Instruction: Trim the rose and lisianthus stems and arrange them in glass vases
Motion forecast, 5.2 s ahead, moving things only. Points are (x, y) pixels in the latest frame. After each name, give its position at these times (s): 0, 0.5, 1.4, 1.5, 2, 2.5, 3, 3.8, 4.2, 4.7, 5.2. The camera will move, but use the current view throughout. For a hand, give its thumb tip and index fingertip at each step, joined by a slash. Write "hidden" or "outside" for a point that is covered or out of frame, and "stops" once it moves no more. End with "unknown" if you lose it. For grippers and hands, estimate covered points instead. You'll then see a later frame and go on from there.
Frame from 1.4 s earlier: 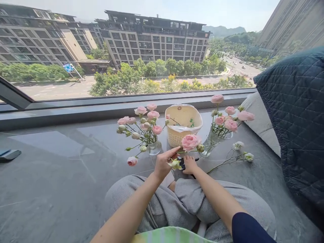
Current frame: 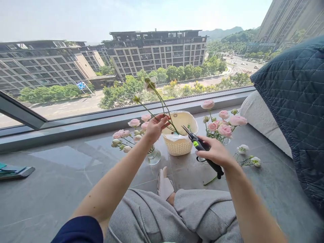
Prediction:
black pruning shears: (200, 146) (198, 144) (195, 142) (195, 142) (196, 141) (192, 151) (180, 172) (176, 172) (172, 176) (172, 176) (179, 174)
short rose sprig with buds: (161, 116) (170, 113) (171, 115) (170, 115) (162, 115) (156, 133) (152, 159) (165, 161) (165, 160) (159, 153) (162, 136)
left hand: (169, 118)/(168, 117) (178, 116)/(178, 116) (180, 118)/(179, 118) (180, 117)/(178, 117) (175, 119)/(174, 118) (168, 137)/(168, 136) (161, 161)/(162, 159) (165, 164)/(166, 161) (164, 164)/(166, 162) (166, 161)/(165, 152) (172, 142)/(172, 133)
right hand: (198, 153)/(193, 139) (192, 146)/(189, 136) (192, 146)/(190, 144) (192, 146)/(190, 144) (190, 142)/(190, 135) (189, 158)/(183, 143) (181, 178)/(179, 166) (174, 174)/(175, 165) (175, 146)/(174, 144) (176, 149)/(175, 150) (182, 188)/(182, 169)

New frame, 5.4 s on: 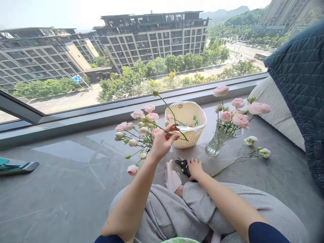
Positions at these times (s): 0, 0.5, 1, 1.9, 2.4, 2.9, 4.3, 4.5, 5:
black pruning shears: (185, 167) (186, 167) (188, 160) (208, 131) (211, 133) (204, 136) (184, 164) stops
short rose sprig with buds: (168, 126) (175, 132) (168, 125) (173, 88) (174, 92) (169, 96) (176, 150) (183, 141) (201, 132)
left hand: (180, 135)/(178, 123) (176, 138)/(179, 129) (173, 133)/(173, 126) (183, 96)/(182, 92) (184, 99)/(181, 96) (179, 103)/(176, 98) (171, 159)/(171, 156) (169, 157)/(169, 152) (185, 107)/(184, 107)
right hand: (191, 180)/(187, 161) (191, 180)/(187, 160) (190, 168)/(192, 157) (212, 133)/(208, 138) (210, 132)/(211, 137) (208, 139)/(205, 143) (172, 154)/(171, 153) (181, 143)/(180, 143) (198, 134)/(197, 133)

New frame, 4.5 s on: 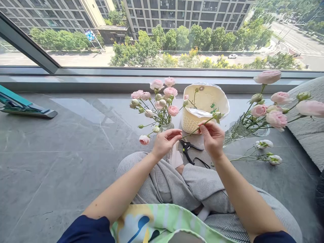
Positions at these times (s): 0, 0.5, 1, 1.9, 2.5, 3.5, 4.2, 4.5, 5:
short rose sprig with buds: (201, 125) (228, 120) (179, 124) (169, 126) hidden hidden hidden hidden hidden
tall branching pink rose stem: (274, 107) (274, 107) (274, 107) (274, 107) (274, 107) (267, 110) (275, 110) (282, 111) (303, 105)
small spray of pink roses: (268, 117) (268, 117) (268, 117) (268, 117) (268, 117) (268, 117) (268, 117) (268, 117) (277, 116)
left hand: (182, 137)/(182, 133) (212, 88)/(212, 88) (157, 124)/(161, 118) (137, 134)/(137, 133) (173, 152)/(182, 152) (247, 120)/(241, 118) (250, 120)/(244, 119) (255, 120)/(248, 119) (267, 119)/(260, 117)
right hand: (201, 127)/(199, 126) (224, 121)/(222, 120) (179, 126)/(178, 125) (167, 127)/(167, 128) (196, 158)/(190, 150) (256, 129)/(255, 128) (272, 127)/(266, 126) (276, 129)/(271, 126) (294, 128)/(289, 124)

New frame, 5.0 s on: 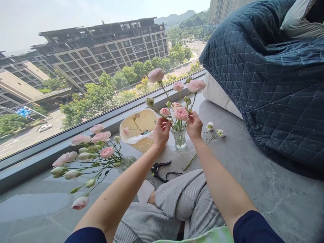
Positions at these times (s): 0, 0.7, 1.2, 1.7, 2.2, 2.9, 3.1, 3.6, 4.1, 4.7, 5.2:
tall branching pink rose stem: (177, 105) (179, 84) (188, 81) (196, 78) (210, 76) (202, 80) (203, 77) (178, 79) (181, 74) (178, 67) (176, 49)
thin stem with small green buds: hidden hidden (203, 93) (209, 95) (223, 102) (215, 97) (217, 97) (200, 99) (200, 101) (197, 99) (197, 88)
small spray of pink roses: (176, 115) (172, 97) (165, 95) (160, 98) (163, 102) (175, 119) stops
left hand: (170, 121)/(168, 122) (180, 123)/(180, 122) (175, 119)/(174, 119) (171, 119)/(170, 120) (171, 123)/(171, 123) (188, 122)/(181, 111) (188, 114)/(183, 106) (182, 111)/(179, 109) (183, 110)/(179, 109) (184, 106)/(176, 104) (182, 97)/(177, 91)
right hand: (189, 117)/(186, 116) (186, 95)/(186, 97) (191, 92)/(189, 95) (200, 89)/(197, 91) (209, 87)/(207, 89) (204, 90)/(200, 92) (203, 90)/(201, 92) (204, 102)/(206, 101) (192, 111)/(190, 111) (194, 105)/(192, 109) (194, 95)/(196, 98)

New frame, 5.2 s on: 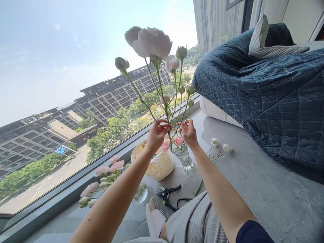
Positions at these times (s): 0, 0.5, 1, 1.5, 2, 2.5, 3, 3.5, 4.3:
tall branching pink rose stem: (161, 98) (124, 63) (19, 69) outside (62, 157) (102, 167) (123, 158) (117, 155) (128, 160)
thin stem with small green buds: (183, 116) (171, 83) (83, 83) (86, 158) (236, 159) (202, 171) (187, 179) stops
left hand: (170, 127)/(167, 123) (157, 112)/(149, 105) (108, 138)/(106, 128) (54, 184)/(70, 156) (115, 187)/(106, 165) (128, 186)/(120, 173) (142, 177)/(136, 165) (137, 173)/(131, 161) (139, 176)/(133, 166)
right hand: (181, 123)/(184, 124) (174, 98)/(177, 100) (130, 107)/(142, 111) (123, 119)/(133, 126) (222, 138)/(228, 139) (207, 170)/(212, 171) (204, 175)/(204, 173) (170, 214)/(167, 189) (179, 211)/(169, 189)

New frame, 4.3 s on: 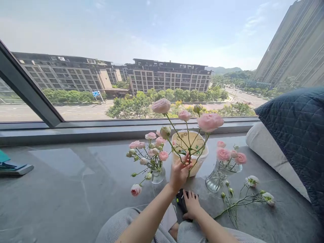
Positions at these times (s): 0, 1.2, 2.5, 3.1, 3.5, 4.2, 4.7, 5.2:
black pruning shears: (181, 200) (191, 211) stops
tall branching pink rose stem: (186, 143) (203, 158) (199, 153) (195, 154) (197, 153) (202, 150) (190, 148) (188, 145)
left hand: (191, 165)/(189, 152) (196, 178)/(197, 164) (199, 184)/(197, 165) (198, 180)/(195, 165) (198, 180)/(196, 165) (200, 175)/(197, 169) (200, 172)/(199, 167) (196, 166)/(194, 161)
right hand: (188, 220)/(184, 190) (204, 173)/(202, 170) (201, 178)/(201, 164) (203, 177)/(198, 165) (204, 177)/(197, 169) (211, 170)/(204, 169) (208, 170)/(200, 168) (209, 169)/(204, 166)

